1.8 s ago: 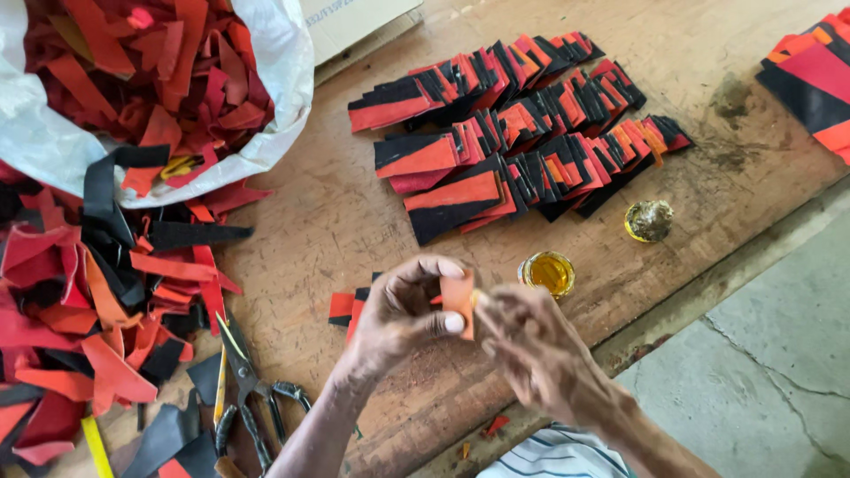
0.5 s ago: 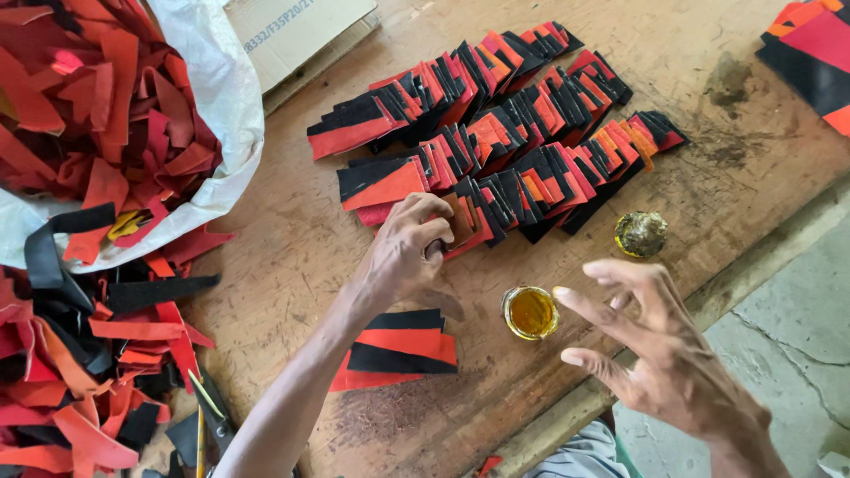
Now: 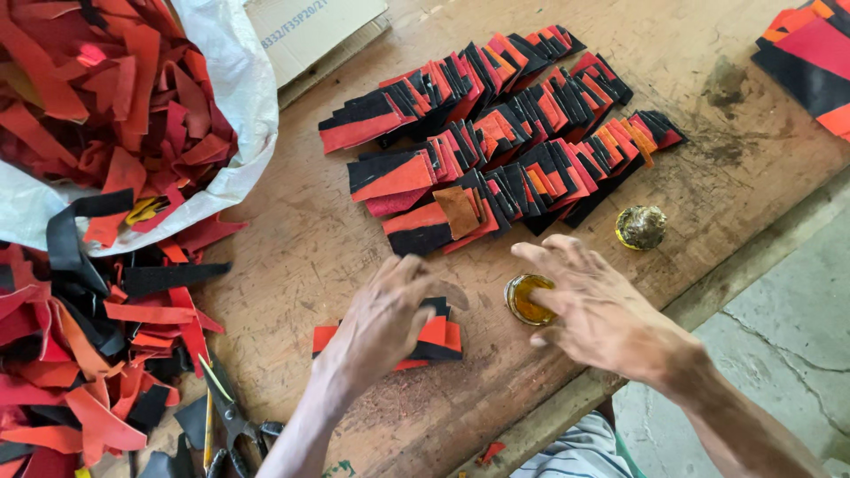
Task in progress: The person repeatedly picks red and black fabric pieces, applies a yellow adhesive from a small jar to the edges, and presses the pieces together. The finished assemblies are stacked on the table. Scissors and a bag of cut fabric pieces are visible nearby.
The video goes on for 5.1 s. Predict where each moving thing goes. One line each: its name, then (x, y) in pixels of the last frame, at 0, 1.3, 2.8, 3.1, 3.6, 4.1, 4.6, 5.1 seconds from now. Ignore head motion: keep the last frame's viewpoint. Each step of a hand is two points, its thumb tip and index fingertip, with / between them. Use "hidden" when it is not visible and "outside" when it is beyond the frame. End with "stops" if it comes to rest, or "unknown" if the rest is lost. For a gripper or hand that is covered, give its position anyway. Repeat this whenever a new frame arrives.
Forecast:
red and black fabric panel: (418, 333) (403, 348) (400, 363) (388, 280) (425, 225) (420, 230) stops
small black fabric square: hidden hidden hidden (434, 320) (434, 320) (434, 320) (435, 305) (481, 333)
left hand: (429, 315)/(434, 285) (412, 342)/(420, 320) (414, 349)/(418, 327) (407, 304)/(413, 288) (463, 293)/(456, 230) (415, 295)/(391, 287) (434, 306)/(427, 278) (483, 323)/(479, 309)
right hand: (530, 337)/(528, 291) (477, 435)/(480, 352) (450, 439)/(436, 389) (515, 434)/(507, 385) (569, 378)/(569, 313) (545, 354)/(532, 302) (557, 355)/(544, 306) (580, 369)/(570, 327)

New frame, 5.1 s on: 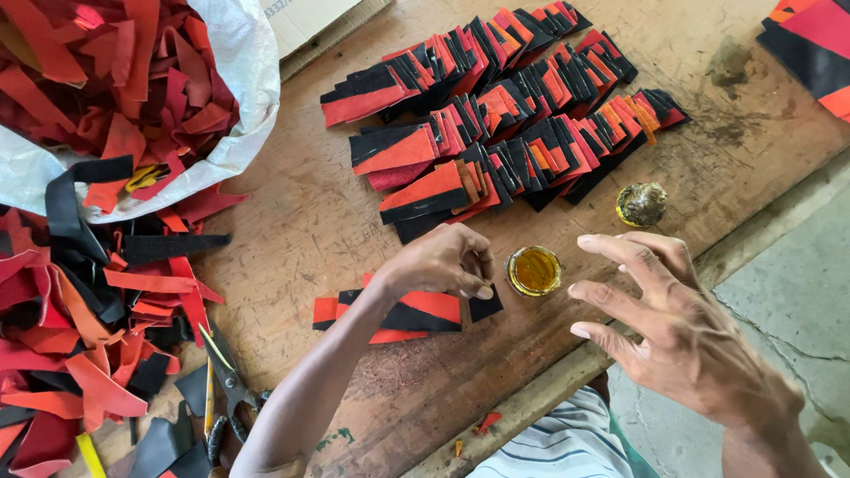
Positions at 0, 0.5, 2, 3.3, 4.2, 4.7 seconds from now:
small black fabric square: (485, 304) (489, 308) (479, 318) (489, 328) (479, 329) (479, 313)
left hand: (488, 293)/(483, 279) (480, 291)/(486, 288) (470, 295)/(484, 296) (481, 322)/(486, 310) (469, 318)/(485, 308) (463, 301)/(480, 291)
right hand: (583, 333)/(575, 293) (578, 333)/(572, 291) (572, 333)/(565, 285) (568, 326)/(562, 280) (566, 322)/(557, 269) (495, 337)/(529, 256)

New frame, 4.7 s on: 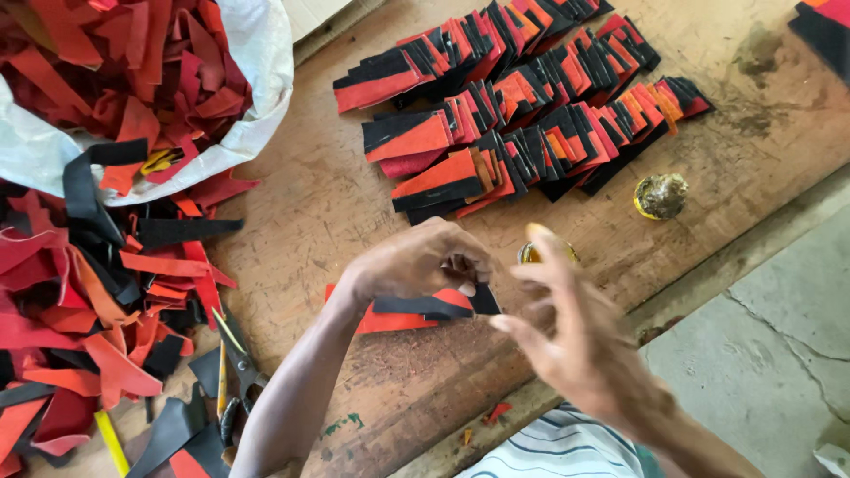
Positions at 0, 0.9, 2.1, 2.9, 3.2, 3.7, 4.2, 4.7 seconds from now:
small black fabric square: (483, 300) (452, 248) (437, 195) (487, 204) (466, 190) (452, 194) stops
red and black fabric panel: (425, 304) (396, 314) (408, 265) (439, 274) (436, 279) (422, 274) stops
left hand: (468, 287)/(485, 277) (430, 265)/(416, 237) (425, 214)/(401, 189) (454, 240)/(435, 197) (454, 235)/(431, 194) (440, 225)/(415, 187) (441, 221)/(414, 182) (436, 213)/(406, 178)
right hand: (500, 322)/(537, 240) (474, 252)/(497, 155) (548, 203)/(588, 112) (487, 213)/(494, 128) (486, 200)/(510, 127) (478, 197)/(493, 133) (477, 199)/(491, 130) (516, 167)/(530, 102)

